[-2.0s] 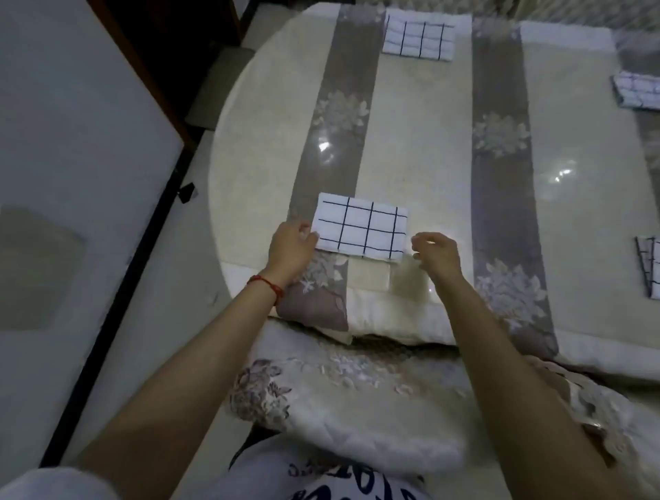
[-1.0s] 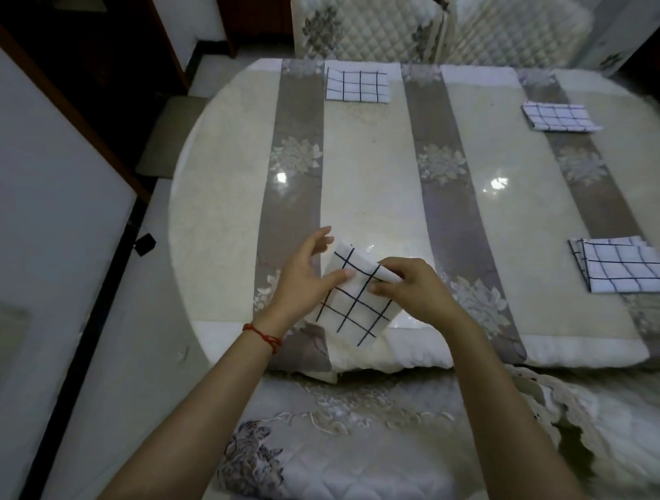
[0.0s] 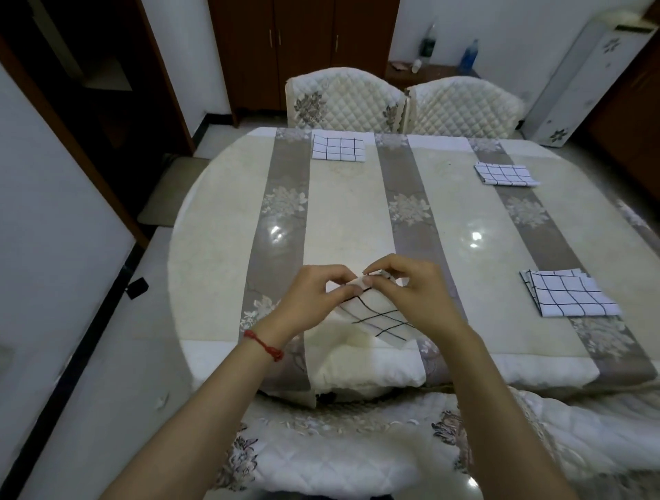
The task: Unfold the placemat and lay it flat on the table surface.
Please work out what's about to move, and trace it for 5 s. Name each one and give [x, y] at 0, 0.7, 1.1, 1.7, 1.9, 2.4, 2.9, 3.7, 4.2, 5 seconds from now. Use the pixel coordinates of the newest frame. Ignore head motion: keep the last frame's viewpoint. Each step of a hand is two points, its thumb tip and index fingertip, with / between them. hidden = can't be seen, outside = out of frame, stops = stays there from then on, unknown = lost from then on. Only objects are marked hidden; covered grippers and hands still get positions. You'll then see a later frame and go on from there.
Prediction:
white placemat with black grid: [373, 311] [365, 280] [379, 326] [364, 298] [363, 286] [380, 330] [377, 330] [357, 285] [344, 237] [336, 281]
left hand: [362, 285]/[363, 288] [309, 253]/[296, 244] [371, 271]/[375, 273] [288, 244]/[294, 256] [266, 244]/[272, 255] [382, 234]/[380, 219] [370, 243]/[367, 242] [278, 203]/[278, 207] [195, 165]/[193, 167] [242, 200]/[241, 206]
right hand: [363, 276]/[363, 278] [393, 271]/[393, 268] [359, 278]/[360, 277] [419, 259]/[430, 278] [440, 248]/[444, 258] [387, 250]/[390, 256] [387, 252]/[385, 262] [437, 222]/[439, 218] [490, 163]/[485, 166] [433, 218]/[434, 224]

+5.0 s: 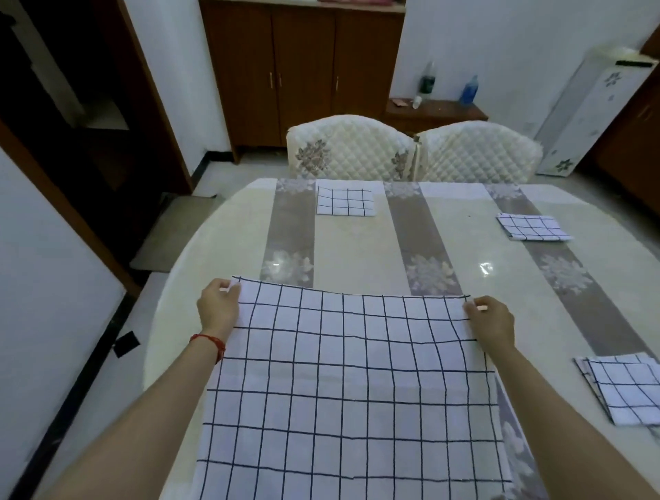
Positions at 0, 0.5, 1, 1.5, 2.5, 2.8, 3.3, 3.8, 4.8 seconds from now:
white placemat with black grid: [353, 394] [352, 377] [351, 369] [351, 375] stops
left hand: [236, 283]/[235, 290] [247, 299]/[243, 307] [257, 299]/[240, 291] [338, 347]/[323, 318] [336, 348]/[320, 317] [329, 345]/[303, 326] [298, 390]/[278, 360] [244, 416]/[228, 387] outside
right hand: [467, 301]/[467, 306] [445, 302]/[447, 310] [439, 298]/[448, 296] [363, 333]/[368, 310] [355, 366]/[364, 337] [362, 365]/[370, 338] [363, 366]/[370, 339] [347, 385]/[350, 357] outside

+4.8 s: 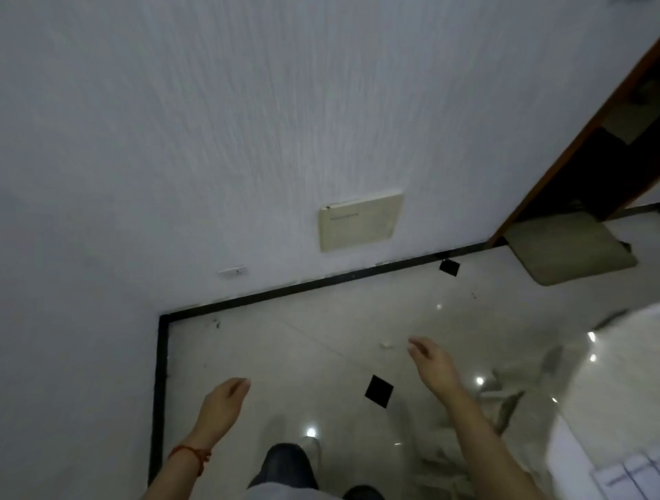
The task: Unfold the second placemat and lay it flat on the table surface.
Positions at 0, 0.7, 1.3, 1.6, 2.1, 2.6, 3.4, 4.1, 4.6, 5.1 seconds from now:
left hand: [248, 383]/[254, 388] [322, 260]/[321, 270] [387, 209]/[387, 210] [470, 186]/[470, 185] [551, 188]/[547, 192] outside outside outside outside outside
right hand: [410, 350]/[407, 345] [429, 323]/[427, 328] [488, 271]/[481, 278] [517, 274]/[508, 279] [625, 272]/[612, 278] outside outside outside outside outside

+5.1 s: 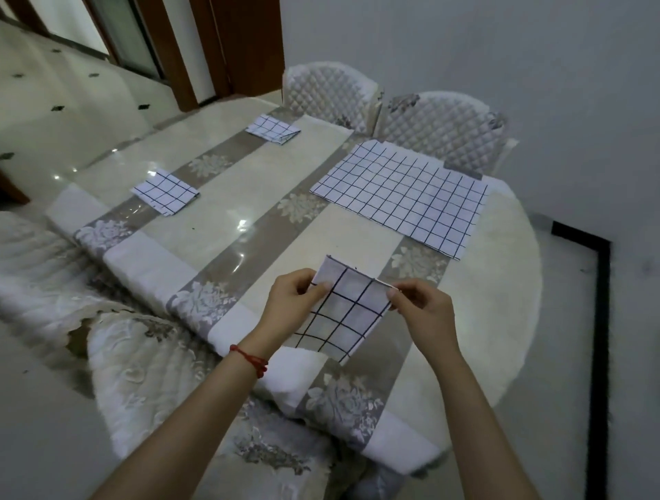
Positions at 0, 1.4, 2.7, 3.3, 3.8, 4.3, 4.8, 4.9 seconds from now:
white placemat with black grid: [342, 311] [308, 319] [299, 335] [302, 290] [296, 283] [304, 325] [294, 323] [298, 322]
left hand: [330, 281]/[320, 298] [323, 259]/[324, 255] [323, 222]/[334, 236] [290, 213]/[291, 192] [331, 175]/[326, 186] [301, 183]/[291, 152] [341, 216]/[343, 238] [339, 223]/[340, 237]
right hand: [388, 289]/[388, 289] [349, 245]/[338, 237] [312, 261]/[338, 284] [397, 236]/[394, 257] [396, 269]/[409, 306] [376, 226]/[368, 246] [338, 235]/[336, 261] [335, 240]/[339, 263]

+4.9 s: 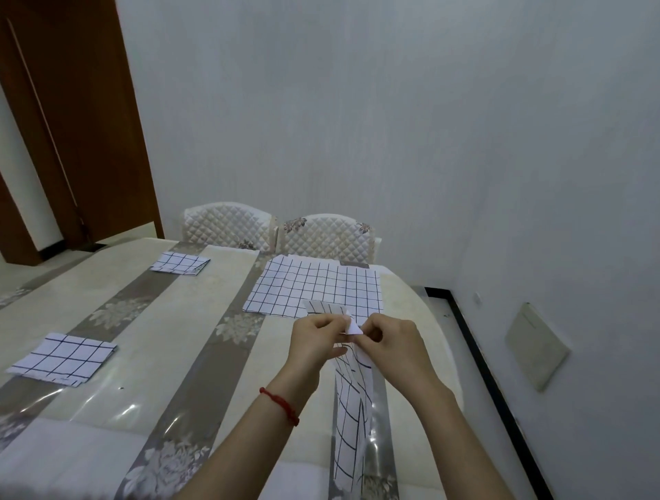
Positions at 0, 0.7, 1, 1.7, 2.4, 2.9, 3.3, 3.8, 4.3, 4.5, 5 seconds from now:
white placemat with black grid: [353, 397] [358, 409] [360, 412] [357, 415] [355, 405] [329, 376] [323, 372] [324, 312] [318, 376] [315, 389] [313, 393]
left hand: [348, 315]/[355, 323] [357, 315]/[357, 323] [349, 314]/[352, 326] [360, 335]/[363, 342] [349, 329]/[354, 337] [242, 308]/[248, 315] [232, 292]/[235, 297] [208, 267]/[211, 264] [202, 409]/[208, 404] [197, 415]/[206, 413] [203, 419]/[197, 418]
right hand: [350, 328]/[360, 342] [357, 327]/[363, 338] [360, 334]/[360, 338] [352, 347]/[363, 354] [357, 339]/[356, 343] [432, 317]/[430, 321] [425, 306]/[424, 313] [447, 302]/[447, 300] [429, 437]/[423, 425] [421, 454]/[416, 445] [406, 448]/[410, 443]

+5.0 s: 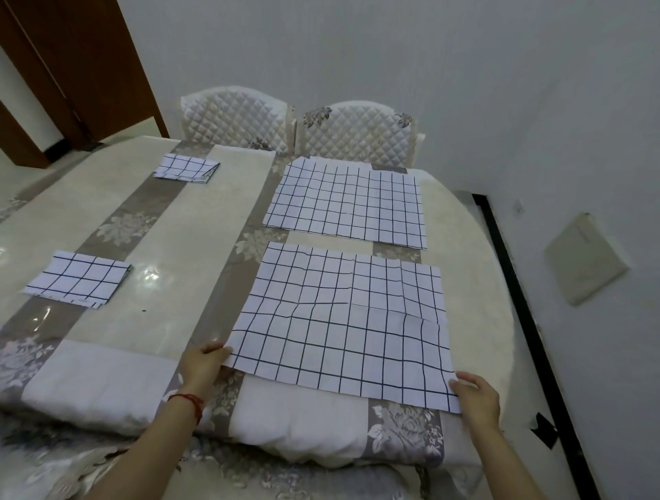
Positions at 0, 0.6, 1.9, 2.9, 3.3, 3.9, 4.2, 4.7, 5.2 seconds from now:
white placemat with black grid: [346, 319] [334, 322] stops
left hand: [232, 347]/[226, 344] [214, 358]/[206, 354] [259, 330]/[253, 316] [318, 314]/[304, 287] [319, 315]/[304, 287] [300, 273]/[296, 253] [317, 282]/[312, 262] [322, 314]/[320, 299] [292, 327]/[274, 303]
right hand: [450, 381]/[453, 375] [440, 386]/[444, 378] [402, 342]/[407, 331] [351, 307]/[356, 286] [342, 296]/[350, 276] stops

